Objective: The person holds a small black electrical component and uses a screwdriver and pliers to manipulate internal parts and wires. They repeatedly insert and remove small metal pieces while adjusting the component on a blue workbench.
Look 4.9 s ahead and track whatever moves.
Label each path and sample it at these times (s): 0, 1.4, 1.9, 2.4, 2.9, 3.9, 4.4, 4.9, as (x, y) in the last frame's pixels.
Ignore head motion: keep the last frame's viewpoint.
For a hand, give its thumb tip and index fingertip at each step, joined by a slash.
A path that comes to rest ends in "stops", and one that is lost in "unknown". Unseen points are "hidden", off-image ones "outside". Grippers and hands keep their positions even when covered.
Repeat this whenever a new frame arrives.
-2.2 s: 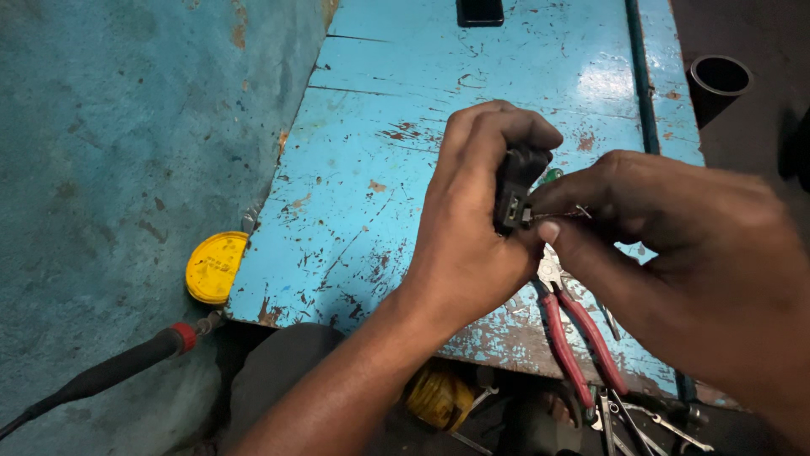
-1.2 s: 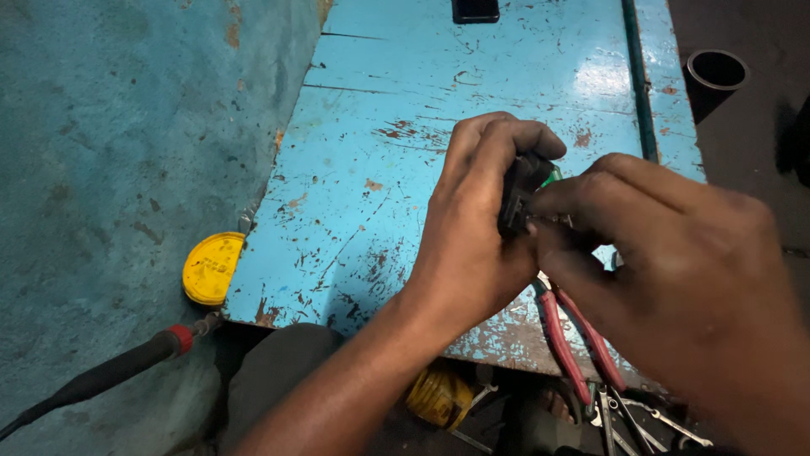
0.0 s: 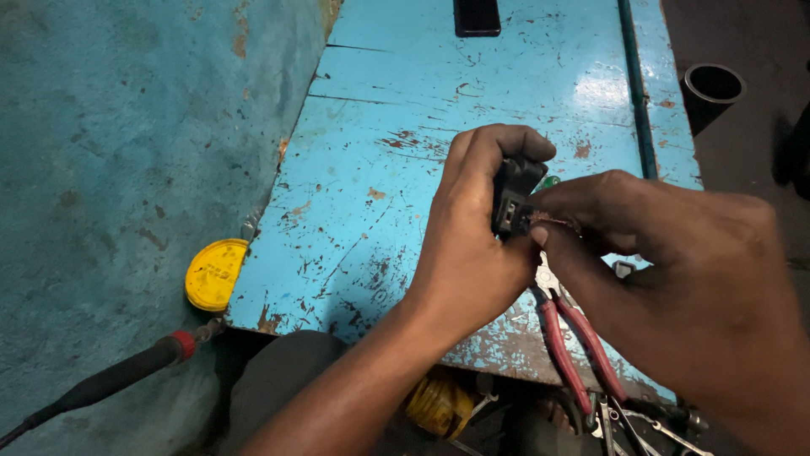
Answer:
black plastic electrical component: (515, 199) (532, 205) (520, 200) (517, 198) (514, 198) (502, 174) hidden hidden
small metal spring piece with copper wire: (554, 220) hidden (558, 216) (548, 214) (541, 219) (556, 191) hidden hidden
left hand: (537, 225)/(541, 153) (534, 233)/(551, 159) (532, 223)/(544, 154) (546, 212)/(541, 148) (548, 209)/(532, 143) (516, 215)/(473, 117) unknown
right hand: (549, 232)/(551, 203) (553, 245)/(553, 229) (554, 240)/(553, 203) (566, 222)/(562, 200) (567, 227)/(562, 199) (582, 188)/(574, 161) (695, 280)/(675, 263) (747, 278)/(727, 254)

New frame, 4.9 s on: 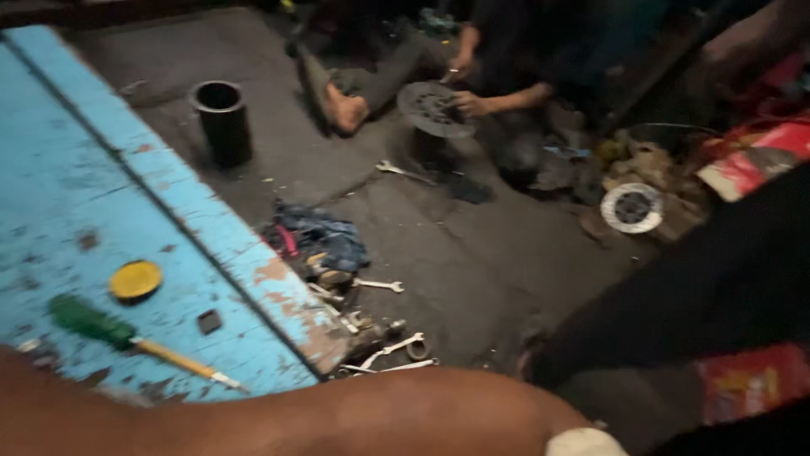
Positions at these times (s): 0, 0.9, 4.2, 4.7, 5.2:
left hand: (153, 379)/(73, 336) outside unknown
right hand: (57, 425)/(66, 391) outside unknown

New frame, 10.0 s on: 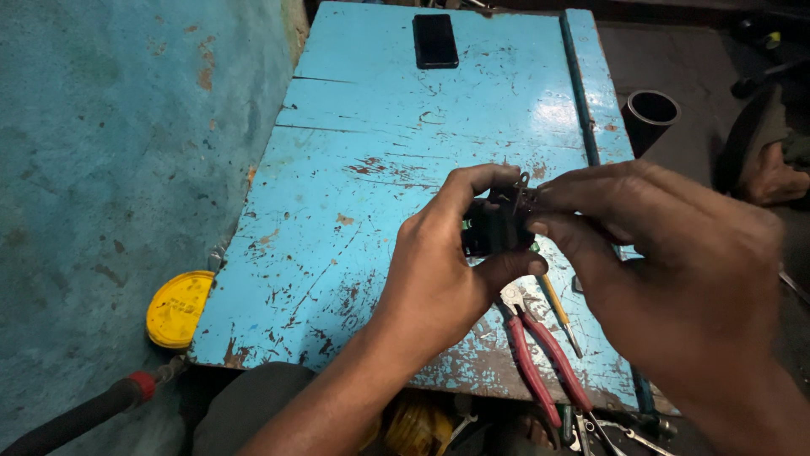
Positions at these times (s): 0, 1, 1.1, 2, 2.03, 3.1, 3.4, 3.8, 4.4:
black plastic electrical component: (500, 220) (487, 224) (485, 224) (495, 219) (495, 218) (417, 433) (516, 318) (500, 310) (471, 255)
small metal spring piece with copper wire: (532, 203) (526, 213) (530, 218) (542, 216) (543, 215) (441, 396) (565, 291) hidden hidden
green-handled screwdriver with yellow shaft: (543, 276) (543, 276) (543, 276) (709, 85) (750, 78) outside hidden outside (716, 336)
left hand: (548, 267)/(512, 176) (501, 217)/(507, 193) (502, 218)/(507, 192) (507, 226)/(516, 192) (508, 223)/(517, 189) (415, 411)/(420, 329) (537, 300)/(546, 215) (515, 289)/(515, 245) (481, 258)/(481, 231)
right hand: (542, 222)/(550, 199) (542, 244)/(546, 200) (557, 228)/(564, 183) (686, 164)/(686, 205) (695, 162)/(691, 202) outside unknown

